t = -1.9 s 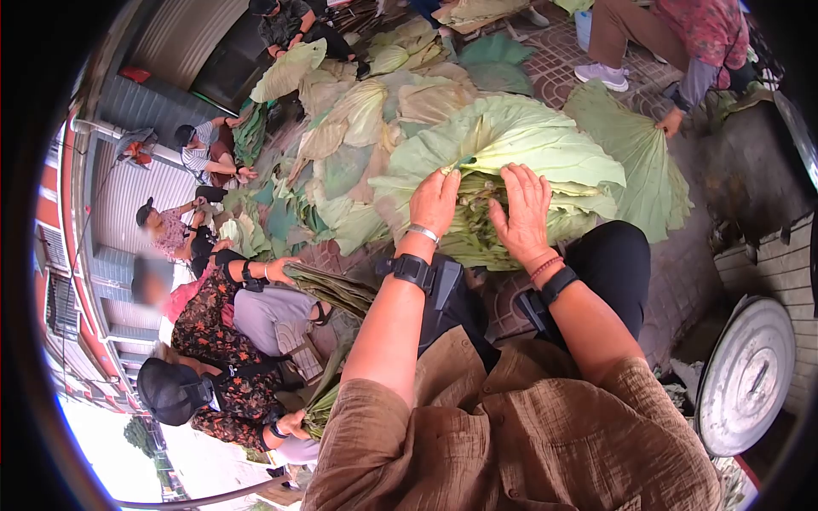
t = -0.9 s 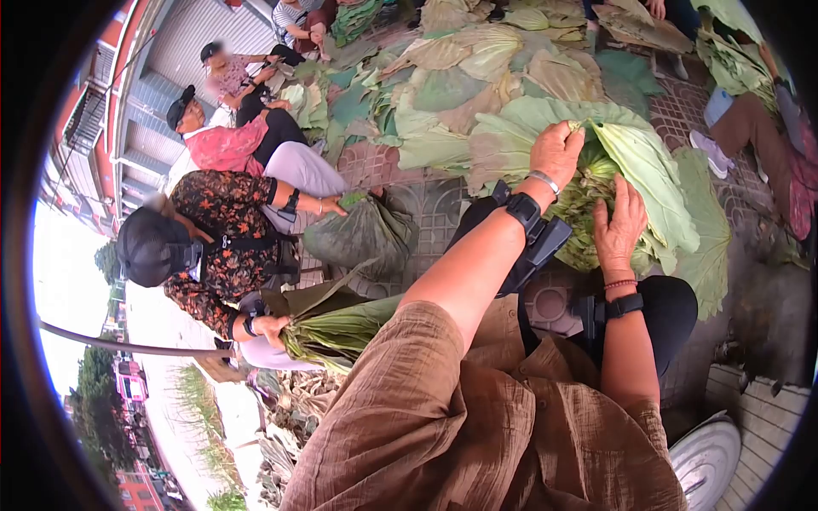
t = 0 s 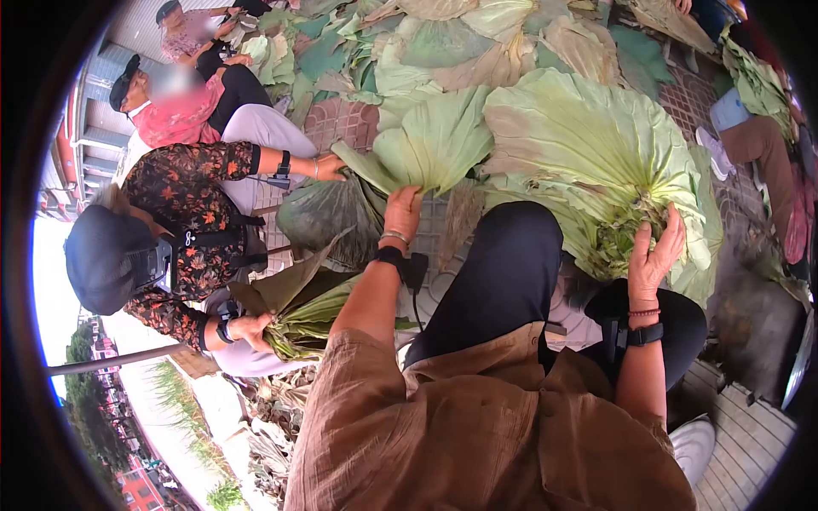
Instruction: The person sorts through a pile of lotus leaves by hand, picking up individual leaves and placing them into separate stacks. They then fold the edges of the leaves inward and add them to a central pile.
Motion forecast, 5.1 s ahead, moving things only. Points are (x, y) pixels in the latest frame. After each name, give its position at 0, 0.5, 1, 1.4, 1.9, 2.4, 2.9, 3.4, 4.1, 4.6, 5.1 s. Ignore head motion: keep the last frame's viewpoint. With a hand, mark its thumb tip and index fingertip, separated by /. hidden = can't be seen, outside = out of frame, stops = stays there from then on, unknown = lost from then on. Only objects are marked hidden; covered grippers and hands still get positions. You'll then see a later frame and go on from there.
pale green lotus leaf: (428, 143) (424, 197) (429, 204) (436, 208) (446, 214) (458, 222) (458, 222) hidden hidden hidden hidden
pale green lotus leaf with brown patch: (594, 138) (594, 138) (594, 138) (594, 138) (630, 128) (443, 23) (408, 162) (422, 201) (455, 201) stops
green lotus leaf with tan rim: hidden hidden hidden hidden (613, 148) (613, 148) (613, 148) (613, 148) (648, 155) (678, 176) (489, 32)
left hand: (416, 195)/(415, 184) (433, 242)/(434, 236) (436, 231)/(431, 222) (598, 175)/(605, 143) (647, 157)/(634, 144) outside (432, 205)/(426, 195) (443, 237)/(436, 229) (663, 226)/(672, 191) (673, 188)/(670, 177) outside
right hand: (646, 223)/(672, 203) (645, 223)/(673, 205) (643, 223)/(670, 205) (647, 229)/(673, 209) (651, 234)/(679, 214) (649, 228)/(674, 208) (646, 223)/(672, 204) (644, 222)/(673, 204) (662, 249)/(687, 226) (658, 250)/(682, 226) (649, 239)/(673, 210)

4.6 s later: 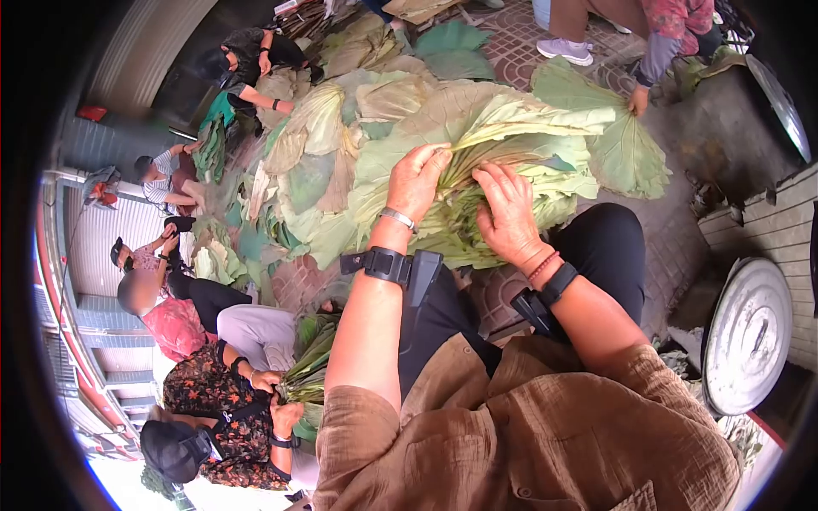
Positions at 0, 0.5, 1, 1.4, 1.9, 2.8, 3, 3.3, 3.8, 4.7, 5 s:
green lotus leaf with tan rim: (498, 121) (262, 202) (294, 252) (356, 305) (341, 304) (341, 304) (341, 304) (341, 304) hidden hidden hidden
green lotus leaf with rusty edge: hidden (454, 148) (454, 148) (454, 148) (454, 148) (430, 115) (325, 142) (257, 223) (363, 301) (343, 300) (343, 300)
left hand: (449, 157)/(447, 149) (198, 221)/(206, 209) (321, 284)/(314, 278) (406, 320)/(402, 316) (352, 258)/(346, 247) (351, 161)/(353, 161) (250, 191)/(259, 192) (221, 256)/(224, 259) (397, 315)/(392, 310) (358, 276)/(349, 266) (426, 195)/(423, 173)
right hand: (489, 208)/(481, 174) (482, 207)/(468, 169) (476, 204)/(463, 169) (467, 204)/(459, 168) (476, 205)/(465, 169) (486, 210)/(474, 179) (485, 210)/(474, 178) (482, 210)/(470, 177) (478, 208)/(469, 174) (483, 209)/(474, 175) (482, 198)/(475, 174)

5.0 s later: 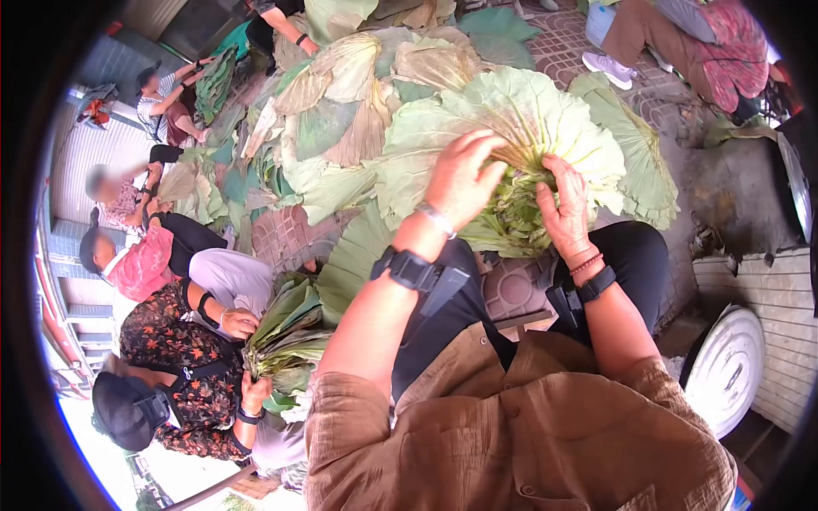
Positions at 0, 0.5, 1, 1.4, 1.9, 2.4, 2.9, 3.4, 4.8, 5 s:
green lotus leaf with rusty streak: (511, 125) (508, 110) (386, 81) (327, 164) (367, 259) (370, 263) (351, 261) (351, 261) hidden hidden
ribbed green lotus leaf: hidden hidden (503, 135) (503, 135) (503, 135) (503, 135) (503, 135) (535, 110) (365, 278) (365, 275)
left hand: (495, 167)/(497, 143) (522, 135)/(515, 129) (277, 110)/(287, 109) (284, 206)/(278, 199) (395, 290)/(395, 287) (403, 301)/(401, 301) (480, 185)/(475, 149) (478, 126)/(467, 127) (406, 305)/(401, 289) (404, 305)/(396, 288)
right hand: (544, 187)/(546, 161) (550, 179)/(558, 154) (525, 195)/(524, 156) (521, 193)/(517, 155) (511, 191)/(514, 154) (511, 190)/(514, 154) (528, 197)/(527, 155) (538, 193)/(542, 154) (527, 195)/(529, 160) (528, 196)/(532, 161)

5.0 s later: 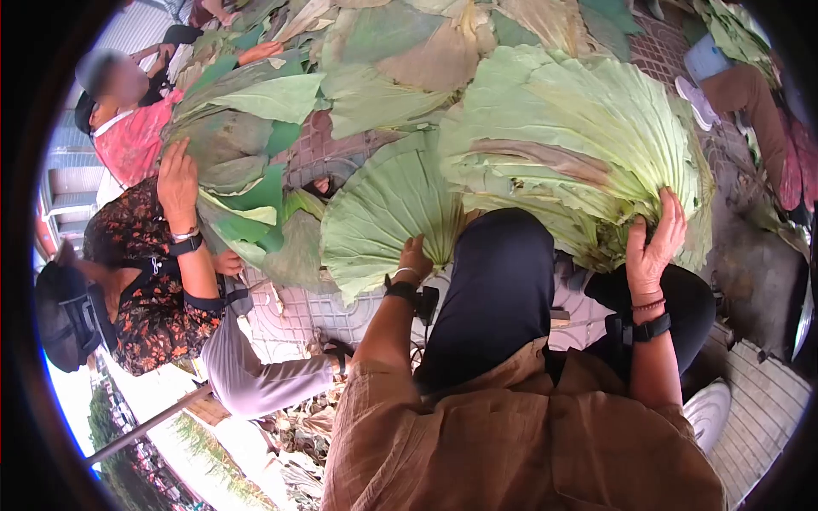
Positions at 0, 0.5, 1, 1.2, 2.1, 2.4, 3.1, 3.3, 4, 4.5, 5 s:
light green lotus leaf: (575, 125) (575, 125) (591, 111) (594, 112) outside (339, 26) (360, 199) (366, 199) (366, 199) (373, 204) (374, 203)
left hand: (425, 257)/(422, 234) (539, 190)/(547, 168) (670, 216)/(679, 177) (673, 222)/(678, 181) outside (206, 39)/(207, 50) (375, 246)/(376, 234) (382, 246)/(384, 235) (370, 253)/(366, 241) (396, 254)/(389, 269) (411, 250)/(405, 265)
right hand: (642, 220)/(664, 189) (656, 233)/(681, 200) (678, 241)/(706, 209) (685, 239)/(713, 212) (657, 235)/(684, 200) (652, 230)/(678, 194) (638, 222)/(662, 188) (637, 220)/(659, 185) unknown

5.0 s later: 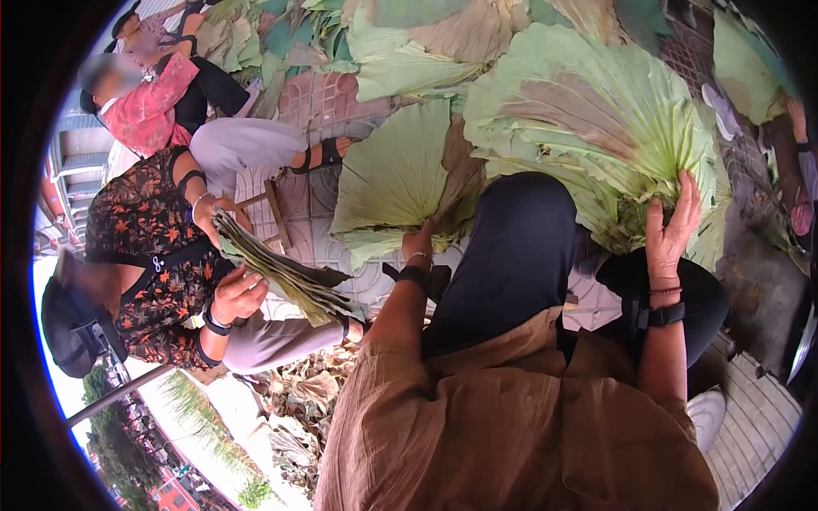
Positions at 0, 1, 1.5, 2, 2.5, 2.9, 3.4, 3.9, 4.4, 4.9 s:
light green lotus leaf: (394, 172) (395, 168) (395, 168) (395, 168) (395, 168) (395, 168) (390, 172) (374, 182) (358, 178) (358, 178)
left hand: (428, 221)/(420, 237) (437, 241)/(430, 229) (437, 233)/(432, 218) (424, 220)/(427, 223) (420, 210)/(419, 226) (427, 211)/(426, 224) (428, 227)/(424, 215) (401, 236)/(392, 235) (435, 216)/(416, 235) (437, 212)/(415, 216)

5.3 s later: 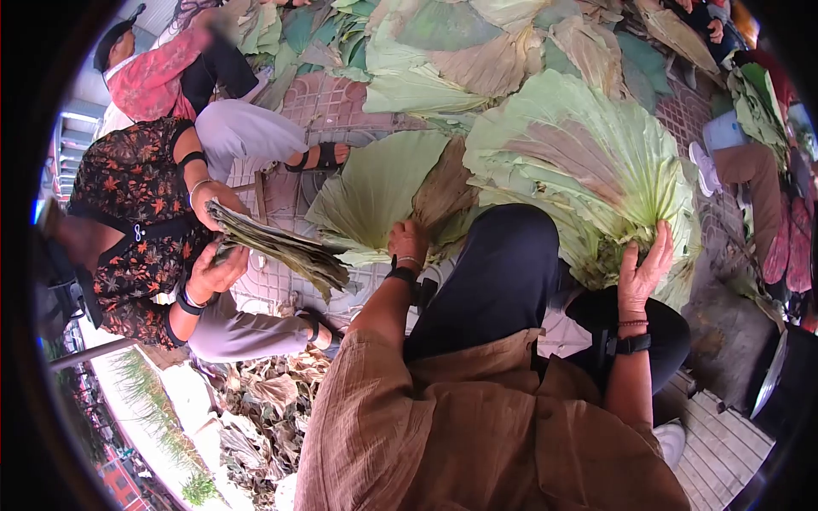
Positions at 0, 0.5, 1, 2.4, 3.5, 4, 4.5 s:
gray-brown dried lotus leaf: (442, 189) (419, 156) outside (375, 20) stops
tan dried lotus leaf: hidden (446, 197) (446, 197) (443, 186) (463, 49) stops
left hand: (422, 233)/(413, 228) (379, 189)/(380, 189) (431, 6)/(415, 4) (413, 218)/(409, 220) (437, 150)/(435, 146) (434, 243)/(423, 233) (427, 239)/(415, 229)

